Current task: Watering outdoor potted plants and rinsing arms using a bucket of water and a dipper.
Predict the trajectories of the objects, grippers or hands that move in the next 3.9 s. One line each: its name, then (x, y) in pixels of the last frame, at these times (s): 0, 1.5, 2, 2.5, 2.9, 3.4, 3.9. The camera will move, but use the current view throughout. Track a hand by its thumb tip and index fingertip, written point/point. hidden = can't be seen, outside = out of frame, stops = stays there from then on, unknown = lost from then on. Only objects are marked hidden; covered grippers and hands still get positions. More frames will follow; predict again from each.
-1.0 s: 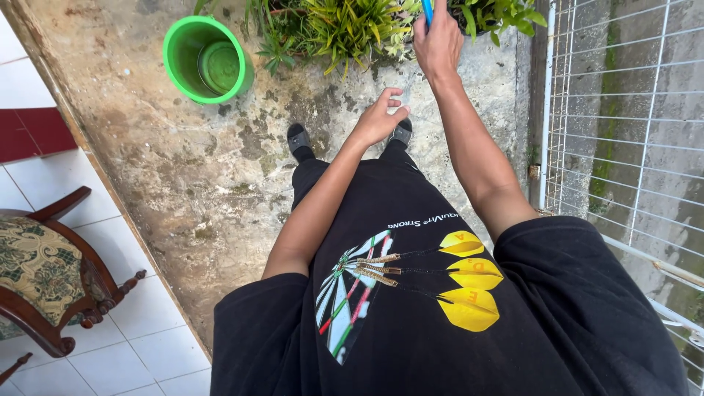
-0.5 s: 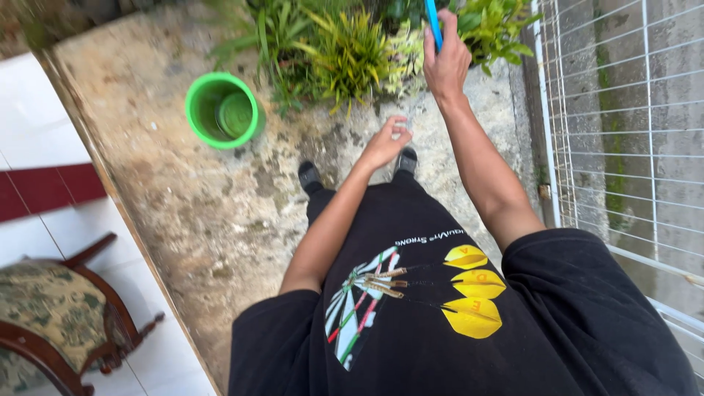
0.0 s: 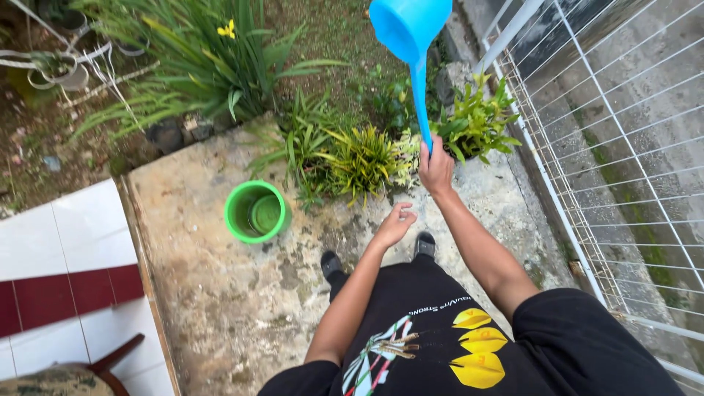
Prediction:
blue plastic dipper: (414, 44) (342, 188) (275, 209) (280, 209) (270, 216) (249, 205) (267, 184)
left hand: (417, 215)/(411, 204) (372, 220)/(350, 210) (305, 256)/(300, 255) (286, 258)/(287, 258) (286, 262)/(287, 261) (285, 237)/(285, 235) (297, 198)/(304, 194)
right hand: (423, 143)/(428, 134) (382, 219)/(386, 219) (313, 227)/(310, 218) (297, 215)/(292, 209) (292, 218)/(292, 216) (287, 227)/(287, 227) (319, 213)/(316, 210)

